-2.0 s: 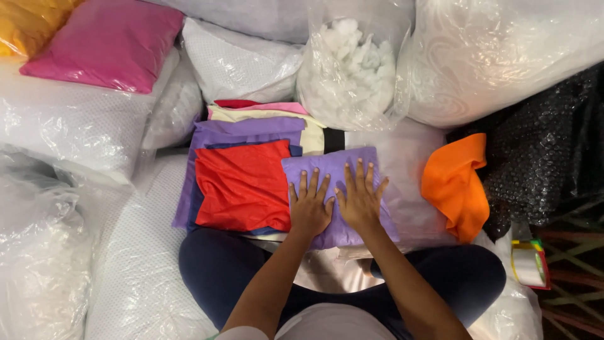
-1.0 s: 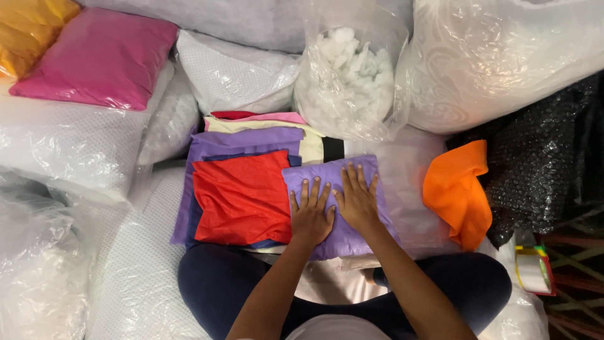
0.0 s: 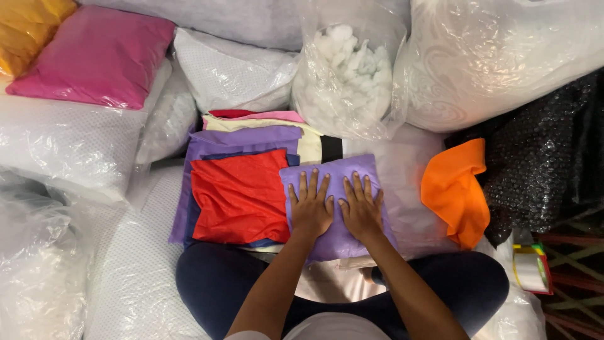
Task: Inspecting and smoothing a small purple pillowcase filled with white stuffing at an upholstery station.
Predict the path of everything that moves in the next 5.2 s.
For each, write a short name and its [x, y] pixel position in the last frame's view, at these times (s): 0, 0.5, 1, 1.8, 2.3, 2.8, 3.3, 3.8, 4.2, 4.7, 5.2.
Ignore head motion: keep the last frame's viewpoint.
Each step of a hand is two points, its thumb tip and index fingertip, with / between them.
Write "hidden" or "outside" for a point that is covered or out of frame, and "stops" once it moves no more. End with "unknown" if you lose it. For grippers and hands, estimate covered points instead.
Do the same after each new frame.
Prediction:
small stuffed purple pillow: [336, 206] [337, 207] [333, 201] [336, 204] [336, 203] [342, 208] [349, 192] [365, 201] [362, 196] [362, 194] [371, 208]
left hand: [332, 198]/[327, 177] [331, 198]/[326, 175] [308, 198]/[276, 185] [320, 220]/[307, 195] [294, 191]/[264, 187] [313, 198]/[295, 183] [316, 214]/[296, 185] [350, 272]/[349, 226] [356, 247]/[351, 206] [346, 239]/[345, 204] [341, 241]/[343, 209]
right hand: [340, 201]/[345, 179] [340, 198]/[344, 178] [355, 186]/[371, 168] [322, 196]/[322, 194] [342, 274]/[345, 274] [333, 234]/[338, 208] [370, 220]/[387, 197] [395, 207]/[389, 186] [374, 218]/[378, 205] [394, 235]/[380, 239] [405, 210]/[402, 195]

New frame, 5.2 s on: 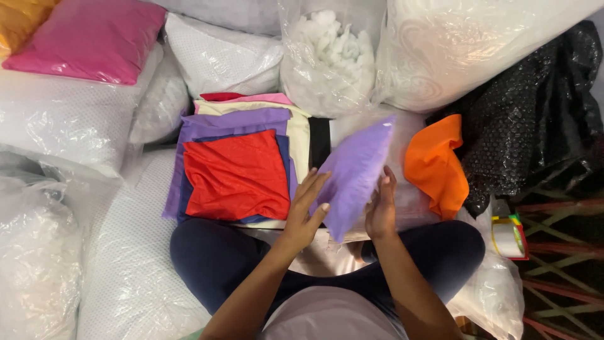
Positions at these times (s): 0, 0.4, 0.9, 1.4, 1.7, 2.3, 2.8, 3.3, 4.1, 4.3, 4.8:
small stuffed purple pillow: [356, 176] [331, 180] [327, 180] [328, 183] [335, 181] [326, 178] [323, 180] [328, 170] [325, 186] [322, 191] [303, 170]
left hand: [328, 205]/[329, 174] [349, 208]/[351, 180] [310, 203]/[301, 180] [311, 193]/[302, 173] [321, 238]/[325, 182] [320, 184]/[313, 160] [316, 188]/[311, 165] [330, 176]/[308, 141] [323, 176]/[304, 146] [306, 165]/[293, 148] [257, 139]/[266, 146]
right hand: [388, 177]/[386, 167] [370, 198]/[362, 192] [329, 197]/[334, 174] [360, 181]/[374, 168] [368, 175]/[375, 164] [330, 183]/[334, 162] [349, 171]/[366, 156] [334, 183]/[346, 156] [330, 176]/[335, 146] [337, 181]/[343, 157] [335, 211]/[347, 181]

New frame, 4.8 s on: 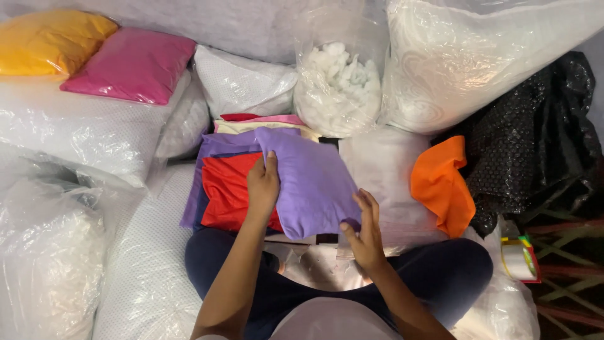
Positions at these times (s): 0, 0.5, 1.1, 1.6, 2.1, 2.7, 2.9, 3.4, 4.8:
small stuffed purple pillow: [311, 183] [348, 191] [340, 170] [342, 179] [345, 168] [326, 205] [340, 182] [331, 184] [323, 197]
left hand: [270, 154]/[278, 161] [302, 177]/[297, 152] [291, 170]/[288, 152] [293, 161]/[286, 149] [276, 150]/[280, 145] [271, 169]/[275, 167] [273, 157]/[277, 153] [283, 162]/[289, 153] [282, 196]/[269, 206]
right hand: [340, 223]/[353, 194] [372, 185]/[377, 174] [401, 171]/[398, 167] [414, 164]/[407, 161] [425, 165]/[419, 161] [385, 186]/[382, 183] [410, 174]/[403, 171] [388, 167]/[382, 157] [326, 248]/[326, 248]

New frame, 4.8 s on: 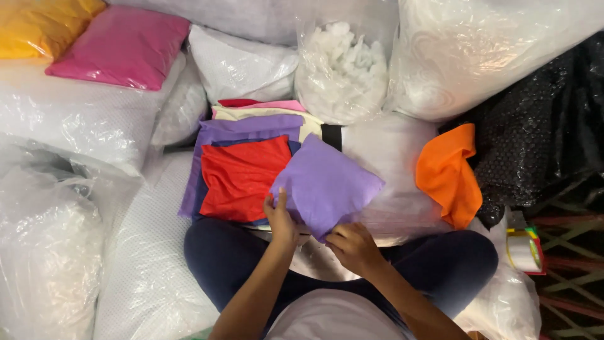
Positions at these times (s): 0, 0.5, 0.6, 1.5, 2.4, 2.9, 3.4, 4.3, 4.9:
small stuffed purple pillow: [326, 187] [326, 184] [325, 186] [335, 185] [335, 182] [340, 179] [338, 180] [341, 181] [344, 193]
left hand: [283, 186]/[270, 196] [293, 197]/[294, 201] [289, 196]/[292, 200] [307, 210]/[303, 208] [313, 203]/[301, 199] [331, 192]/[315, 166] [328, 193]/[312, 167] [300, 169]/[305, 175] [318, 192]/[315, 190]
right hand: [328, 240]/[328, 240] [317, 213]/[310, 192] [318, 207]/[314, 184] [315, 211]/[310, 191] [318, 203]/[311, 186] [330, 200]/[359, 171] [331, 216]/[352, 175] [349, 174]/[363, 151] [313, 207]/[310, 183]

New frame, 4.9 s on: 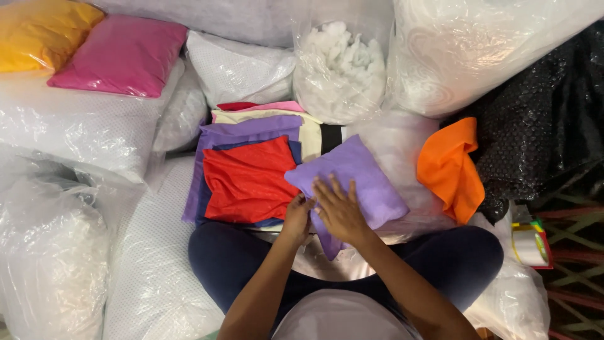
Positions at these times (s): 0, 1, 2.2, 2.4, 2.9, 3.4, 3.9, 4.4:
small stuffed purple pillow: [346, 194] [353, 191] [355, 191] [343, 189] [343, 179] [334, 183] [331, 182] [337, 184]
left hand: [321, 194]/[317, 192] [321, 197]/[319, 202] [310, 187]/[318, 191] [297, 178]/[300, 174] [325, 199]/[326, 197] [320, 200]/[322, 203] [316, 203]/[306, 193] [324, 191]/[317, 194]
right hand: [315, 209]/[312, 185] [334, 189]/[329, 178] [315, 198]/[303, 187] [351, 172]/[352, 157] [324, 235]/[317, 207] [347, 203]/[344, 184] [341, 194]/[339, 172] [323, 209]/[314, 188]

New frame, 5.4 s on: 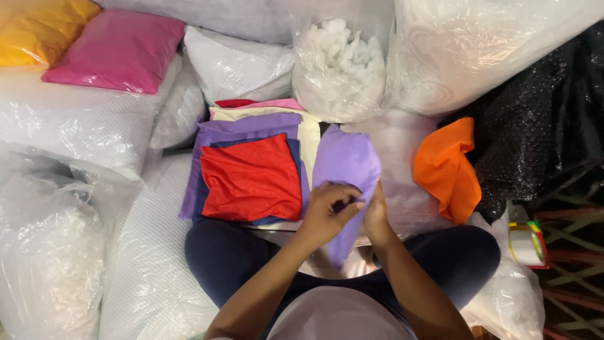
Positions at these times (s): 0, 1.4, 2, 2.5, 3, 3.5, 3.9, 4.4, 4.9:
small stuffed purple pillow: [344, 184] [330, 179] [330, 182] [329, 182] [315, 167] [340, 185] stops
left hand: [364, 206]/[361, 194] [335, 202]/[331, 178] [336, 203]/[331, 178] [336, 206]/[331, 182] [303, 223]/[309, 196] [288, 197]/[288, 192] [332, 192]/[330, 168] [333, 185]/[327, 163] [339, 180]/[333, 159]
right hand: [375, 175]/[360, 167] [338, 184]/[343, 162] [330, 179]/[333, 158] [372, 173]/[393, 165] [294, 222]/[303, 202] [346, 200]/[352, 182] [337, 187]/[346, 166] [335, 181]/[342, 159] [340, 186]/[342, 163]

